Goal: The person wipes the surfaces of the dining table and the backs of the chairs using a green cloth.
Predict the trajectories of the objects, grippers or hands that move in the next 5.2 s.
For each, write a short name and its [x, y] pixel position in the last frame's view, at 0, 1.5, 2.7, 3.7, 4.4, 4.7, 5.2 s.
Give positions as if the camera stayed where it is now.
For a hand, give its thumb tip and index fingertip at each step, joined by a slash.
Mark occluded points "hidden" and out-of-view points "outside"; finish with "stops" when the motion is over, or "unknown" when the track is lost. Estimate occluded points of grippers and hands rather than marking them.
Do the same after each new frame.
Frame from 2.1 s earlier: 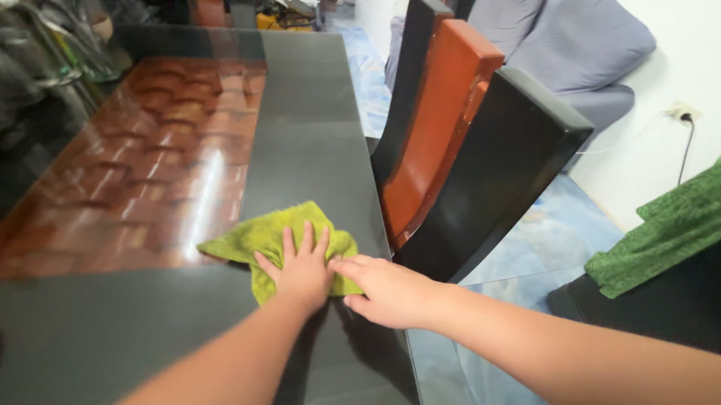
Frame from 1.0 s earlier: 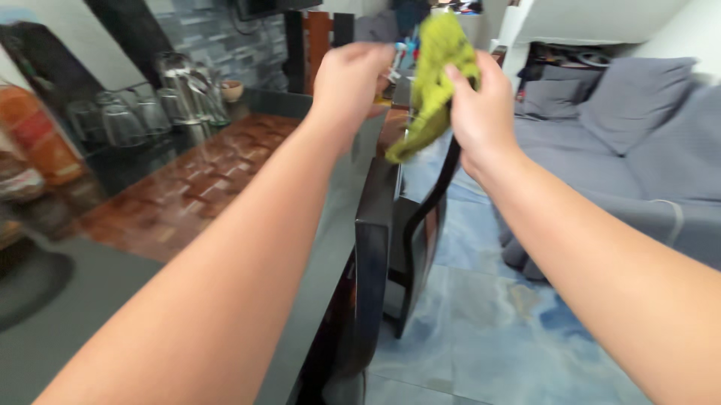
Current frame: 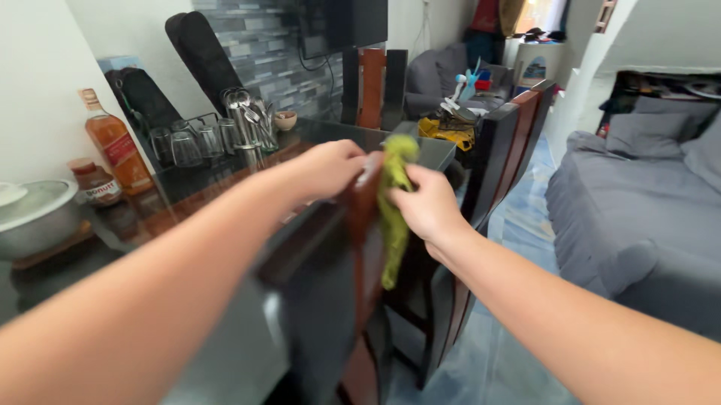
green cloth: [394, 202] [389, 177] [379, 307] [375, 344] [375, 307] [390, 214] [413, 184]
left hand: [366, 161]/[361, 178] [356, 142]/[345, 154] [358, 158]/[331, 186] [352, 160]/[325, 180] [354, 159]/[330, 178] [345, 161]/[322, 182] [415, 159]/[399, 136]
right hand: [391, 195]/[382, 185] [395, 177]/[392, 163] [386, 307]/[365, 279] [373, 329]/[363, 324] [382, 295]/[365, 289] [408, 180]/[388, 141] [423, 147]/[411, 128]

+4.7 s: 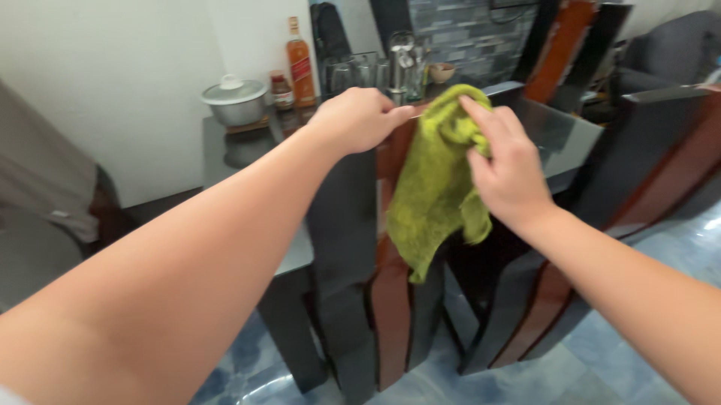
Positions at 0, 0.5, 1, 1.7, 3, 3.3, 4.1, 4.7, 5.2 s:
green cloth: [437, 180] [486, 163] [596, 161] [657, 159] outside outside [718, 140] [703, 143] [695, 145]
black and brown dining chair: [603, 231] [603, 231] [603, 231] [664, 246] [679, 222] [651, 211] [636, 204] [607, 202] [591, 203]
left hand: [415, 112]/[393, 129] [496, 133]/[492, 102] [585, 98]/[586, 100] [611, 144]/[593, 120] [647, 110]/[626, 122] [599, 96]/[577, 120] [615, 87]/[591, 93] [599, 83]/[573, 94] [585, 82]/[560, 90]
right hand: [475, 152]/[462, 101] [516, 123]/[514, 98] [610, 114]/[611, 89] [684, 137]/[677, 107] outside outside outside [711, 115]/[717, 98] [701, 116]/[708, 99]

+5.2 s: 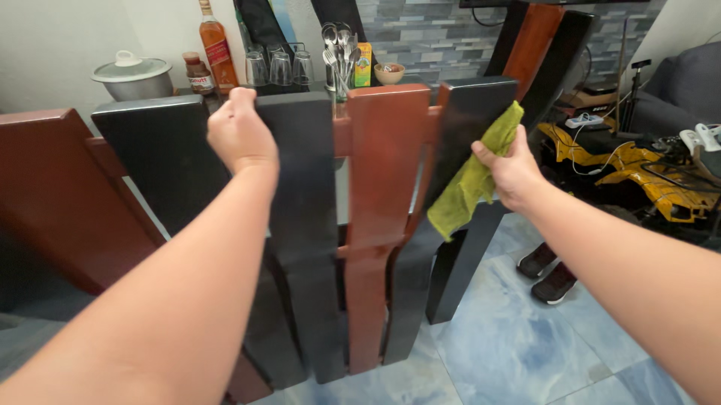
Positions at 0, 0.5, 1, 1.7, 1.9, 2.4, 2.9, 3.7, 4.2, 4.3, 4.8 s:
green cloth: [473, 177] [468, 174] [492, 200] [510, 125] [516, 141] [490, 140] [485, 175] [457, 179] [453, 179] [454, 177] [462, 188]
black and brown dining chair: [374, 225] [369, 226] [324, 221] stops
left hand: [242, 86]/[250, 94] [235, 84]/[241, 98] [460, 65]/[463, 66] [538, 157]/[514, 122] [520, 138]/[487, 127] [466, 146]/[451, 130] [468, 168]/[449, 170] [474, 201]/[453, 184] [466, 200]/[446, 180] [469, 201]/[449, 181] [484, 220]/[462, 190]
right hand: [474, 144]/[490, 126] [469, 144]/[486, 123] [495, 157]/[490, 152] [516, 112]/[505, 111] [514, 115]/[498, 112] [508, 99]/[500, 103] [503, 152]/[486, 150] [490, 196]/[470, 187] [484, 194]/[466, 185] [486, 195]/[470, 185] [497, 209]/[478, 200]

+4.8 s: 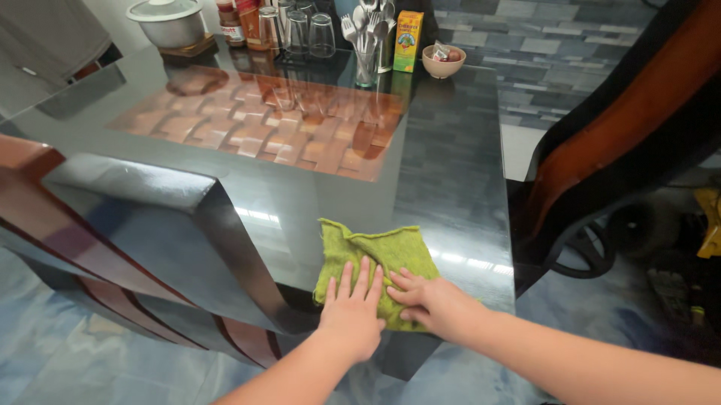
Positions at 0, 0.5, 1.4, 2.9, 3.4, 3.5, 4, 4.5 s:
green cloth: [375, 264] [387, 252] [402, 219] [336, 214] [420, 125] [432, 120] [368, 153] [282, 142]
left hand: [379, 326]/[375, 268] [402, 301]/[389, 255] [438, 244]/[402, 231] [367, 220]/[336, 216] [433, 140]/[414, 128] [446, 137]/[429, 124] [394, 164]/[368, 155] [305, 148]/[284, 143]
right hand: [409, 319]/[390, 292] [420, 298]/[398, 274] [436, 244]/[416, 240] [372, 217]/[341, 205] [441, 141]/[427, 124] [453, 138]/[441, 121] [388, 164]/[366, 151] [300, 152]/[282, 142]

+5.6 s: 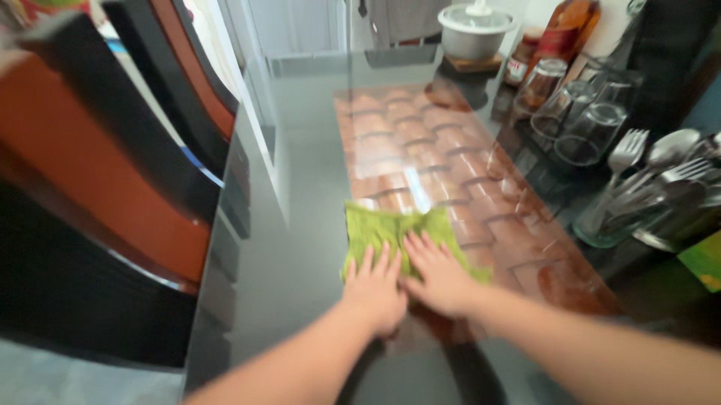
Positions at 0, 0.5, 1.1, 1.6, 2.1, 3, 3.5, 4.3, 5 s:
green cloth: [402, 239] [430, 321] [446, 209] [492, 179] [389, 206] [456, 165] [341, 185] [389, 291] [386, 365]
left hand: [404, 291]/[397, 252] [388, 323]/[380, 294] [368, 279]/[336, 236] [373, 295]/[334, 230] [369, 300]/[327, 235] [370, 293]/[328, 228] [370, 293]/[329, 229] [372, 252]/[337, 230] [359, 373]/[365, 341]
right hand: [402, 283]/[407, 238] [388, 358]/[389, 310] [413, 225]/[414, 203] [458, 187]/[471, 166] [373, 233]/[369, 207] [423, 179]/[434, 175] [326, 203]/[315, 187] [363, 319]/[360, 281] outside/[346, 365]

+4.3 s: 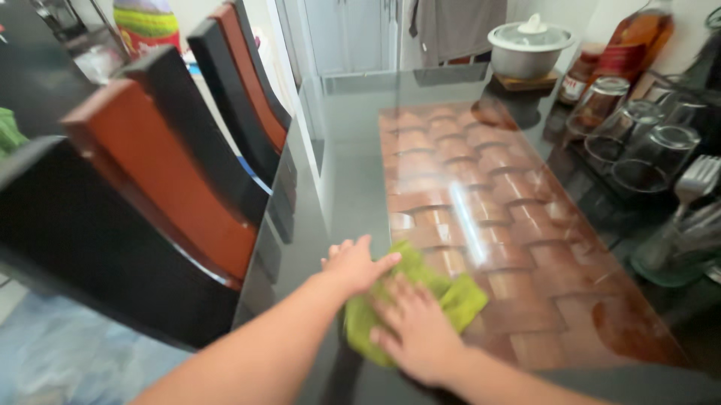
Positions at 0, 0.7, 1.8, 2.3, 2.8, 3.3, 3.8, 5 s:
green cloth: [413, 304] [403, 378] [372, 264] [323, 400] [370, 394] [332, 356] [382, 284] [411, 220]
left hand: [400, 263]/[368, 238] [375, 380]/[384, 350] [329, 237]/[327, 218] [322, 380]/[335, 331] outside/[333, 393] [280, 361]/[289, 330] [304, 341]/[310, 311] [333, 336]/[328, 297]
right hand: [385, 329]/[386, 291] outside/[365, 372] [402, 264]/[412, 252] outside/[389, 366] outside/[337, 376] [291, 401]/[292, 344] [342, 308]/[357, 268] [388, 240]/[400, 210]

